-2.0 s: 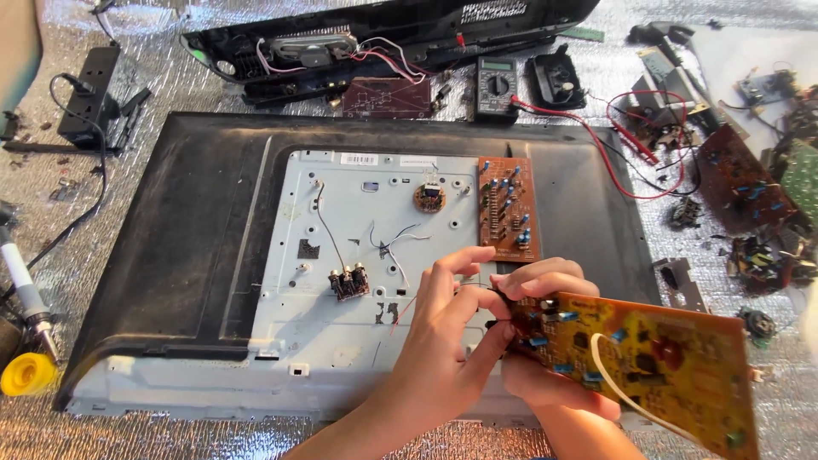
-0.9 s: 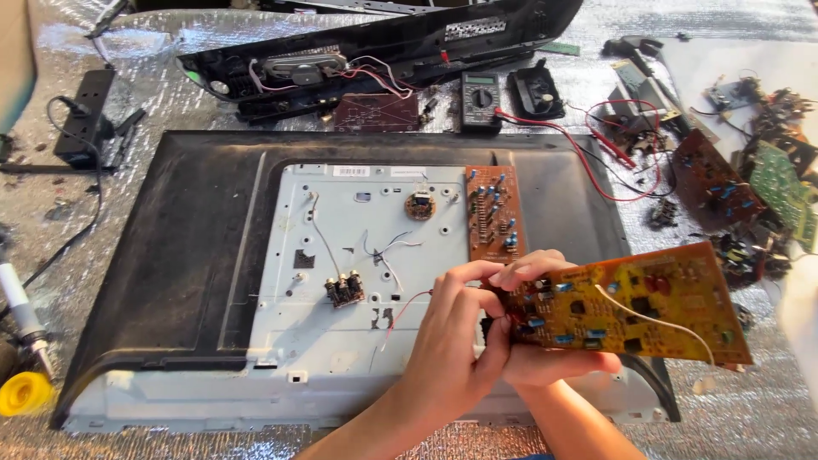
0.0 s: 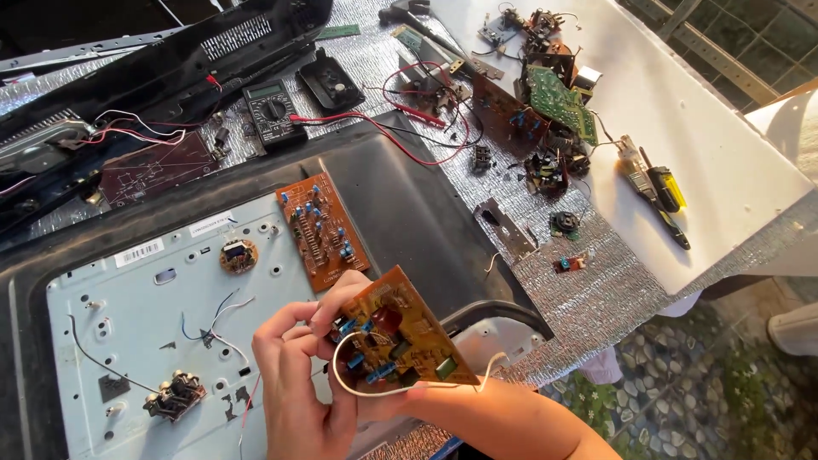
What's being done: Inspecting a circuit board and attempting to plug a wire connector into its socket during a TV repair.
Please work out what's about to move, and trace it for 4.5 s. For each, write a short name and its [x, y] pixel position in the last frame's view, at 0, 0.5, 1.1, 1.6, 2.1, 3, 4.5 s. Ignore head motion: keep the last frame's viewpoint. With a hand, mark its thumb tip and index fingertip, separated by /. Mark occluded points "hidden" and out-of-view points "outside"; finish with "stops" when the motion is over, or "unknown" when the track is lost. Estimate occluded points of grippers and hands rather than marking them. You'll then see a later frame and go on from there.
long yellow-orange circuit board with white lead: [399, 339] [395, 313] [358, 351] [333, 339] [340, 338] [304, 319] hidden
thin red wire with connector: [253, 390] [238, 395] [225, 389] [226, 388] [216, 399] hidden hidden
left hand: [341, 360]/[333, 356] [327, 352]/[328, 348] [318, 374]/[316, 368] [313, 366]/[309, 360] [312, 364]/[304, 359] [336, 361]/[315, 363] [318, 313]/[308, 314]
right hand: [398, 377]/[326, 328] [409, 381]/[316, 323] [358, 438]/[284, 351] [335, 419]/[282, 329] [342, 415]/[292, 326] [347, 367]/[295, 325] unknown

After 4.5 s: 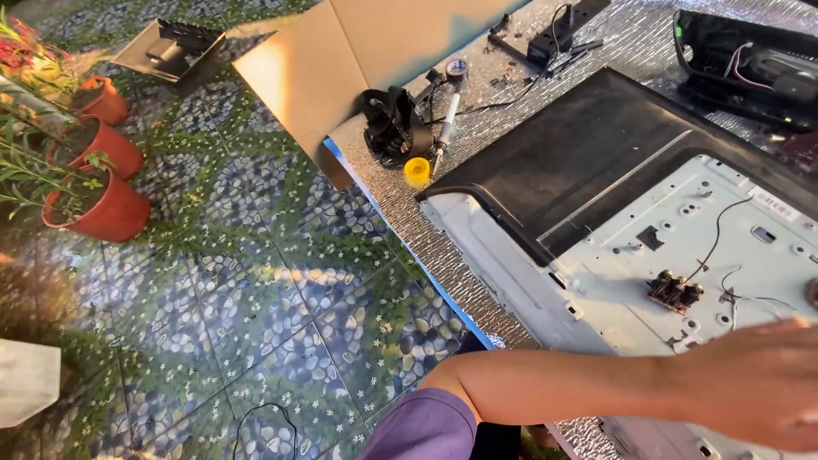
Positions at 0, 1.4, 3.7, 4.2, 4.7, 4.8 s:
left hand: outside/[815, 398] outside outside outside stops

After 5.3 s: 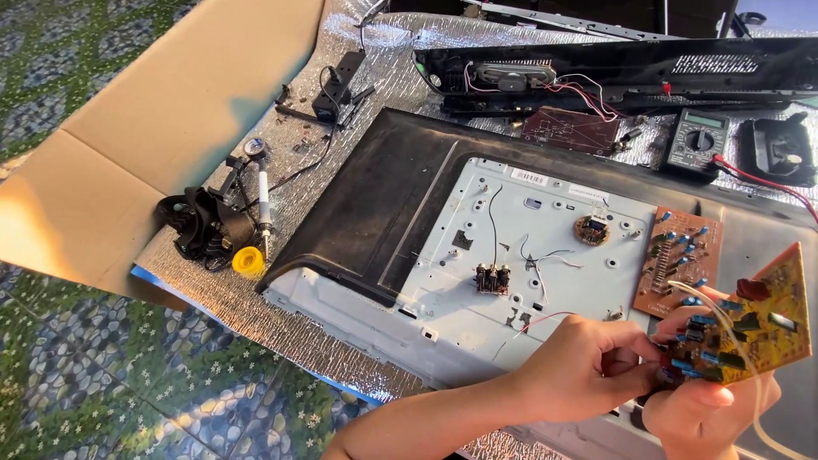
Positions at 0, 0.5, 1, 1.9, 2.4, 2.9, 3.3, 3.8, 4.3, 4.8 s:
long yellow-orange circuit board with white lead: [744, 327] [768, 348] [801, 357] [739, 333] [736, 312] [749, 323] [732, 306] [764, 299] [776, 308] [743, 311]
thin red wire with connector: [553, 314] [568, 310] [568, 310] [590, 316] hidden hidden hidden hidden hidden hidden
left hand: [654, 375]/[656, 372] [647, 378]/[649, 364] [648, 370]/[643, 359] [637, 373]/[631, 372] [656, 382]/[620, 366] [667, 389]/[623, 377] [661, 374]/[626, 368] [662, 377]/[632, 371] [658, 373]/[641, 369] [642, 376]/[620, 370]
right hand: [722, 378]/[681, 323] [735, 405]/[714, 309] [762, 416]/[725, 311] [747, 403]/[714, 306] [778, 399]/[714, 301] [804, 416]/[731, 304] [779, 394]/[714, 297] [808, 394]/[737, 297] [810, 404]/[750, 301] [781, 397]/[734, 299]

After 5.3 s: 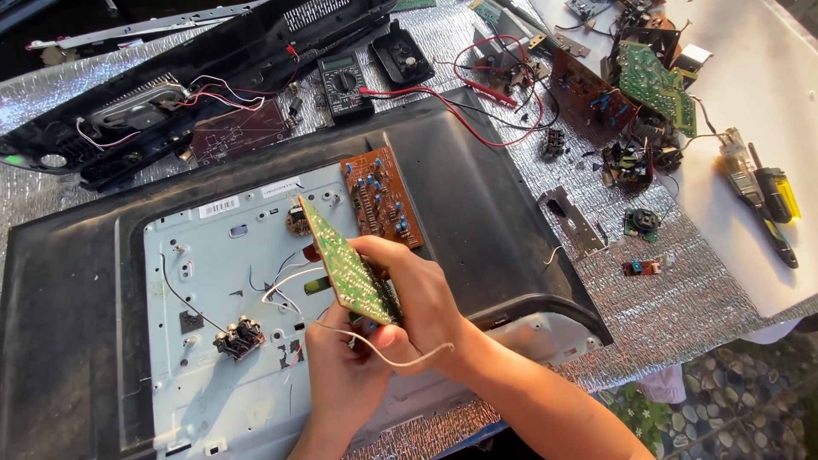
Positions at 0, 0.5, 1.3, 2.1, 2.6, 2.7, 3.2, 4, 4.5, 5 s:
long yellow-orange circuit board with white lead: [345, 268] [358, 270] [360, 278] [360, 281] [360, 276] [361, 275] [376, 274] [457, 222] [459, 213] [457, 214]
thin red wire with connector: hidden hidden hidden hidden hidden hidden [315, 319] [305, 309] [312, 303] [339, 300]
left hand: [403, 321]/[373, 339] [401, 322]/[381, 325] [393, 330]/[360, 349] [406, 332]/[362, 355] [401, 330]/[374, 343] [402, 328]/[377, 340] [386, 326]/[377, 331] [406, 343]/[383, 313] [414, 345]/[386, 309] [408, 340]/[390, 310]
right hand: [384, 334]/[354, 247] [389, 341]/[362, 244] [397, 346]/[365, 246] [397, 351]/[359, 252] [396, 346]/[364, 249] [393, 346]/[363, 248] [390, 348]/[371, 256] [476, 280]/[393, 223] [481, 276]/[393, 221] [474, 275]/[385, 227]

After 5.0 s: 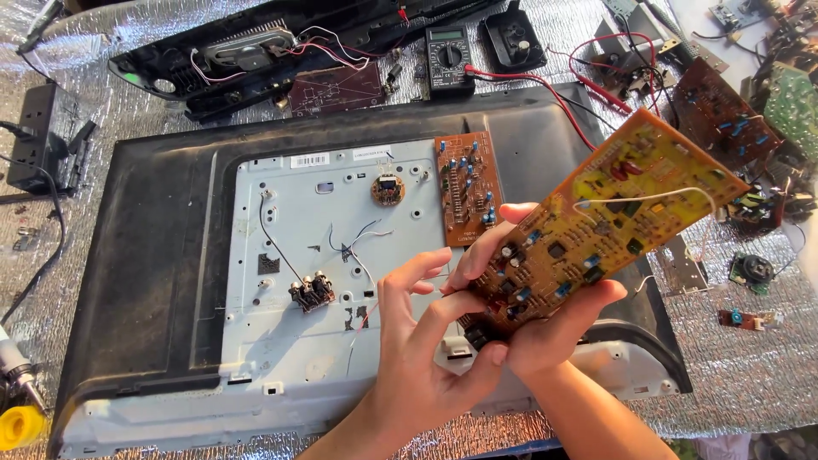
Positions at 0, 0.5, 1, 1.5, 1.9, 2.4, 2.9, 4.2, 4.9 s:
long yellow-orange circuit board with white lead: [603, 224] [579, 245] [562, 260] [558, 255] [552, 250] [546, 244] [553, 248] [577, 251] [568, 239]
thin red wire with connector: [432, 284] [431, 282] [440, 282] [439, 285] [448, 277] [443, 277] [443, 280] [370, 294] [363, 295]
left hand: [501, 343]/[483, 306] [466, 311]/[465, 305] [464, 312]/[468, 300] [467, 310]/[464, 308] [463, 311]/[468, 299] [460, 313]/[465, 301] [462, 313]/[465, 300] [450, 322]/[457, 305] [449, 318]/[455, 298]
right hand: [614, 296]/[504, 220] [575, 327]/[491, 232] [564, 339]/[496, 237] [559, 332]/[492, 234] [555, 322]/[490, 254] [549, 319]/[489, 250] [556, 326]/[486, 246] [564, 332]/[499, 235] [565, 312]/[498, 222]

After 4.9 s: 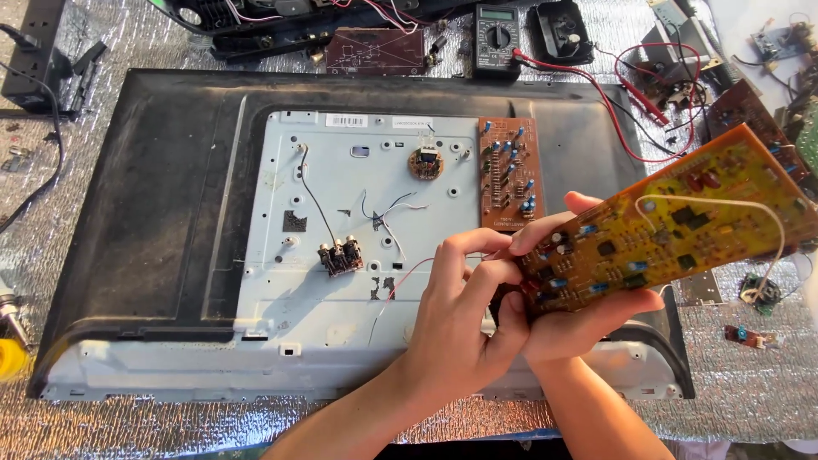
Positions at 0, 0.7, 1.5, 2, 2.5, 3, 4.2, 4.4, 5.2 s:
long yellow-orange circuit board with white lead: [661, 230] [649, 215] [664, 213] [645, 247] [606, 250] [618, 245] [622, 251] [620, 251] [615, 255]
thin red wire with connector: [419, 263] [419, 263] [421, 265] [412, 280] [408, 284] [403, 287] [410, 276] stops
left hand: [511, 296]/[517, 278] [499, 287]/[516, 282] [504, 281]/[515, 276] [511, 294]/[514, 283] [500, 297]/[508, 283] [508, 291]/[514, 283] [503, 297]/[514, 281] stops
right hand: [654, 302]/[572, 206] [645, 283]/[551, 201] [665, 284]/[568, 195] [626, 325]/[560, 214] [598, 328]/[544, 229] [602, 327]/[546, 229] [595, 329]/[560, 216] [595, 335]/[557, 215] [591, 336]/[559, 220]

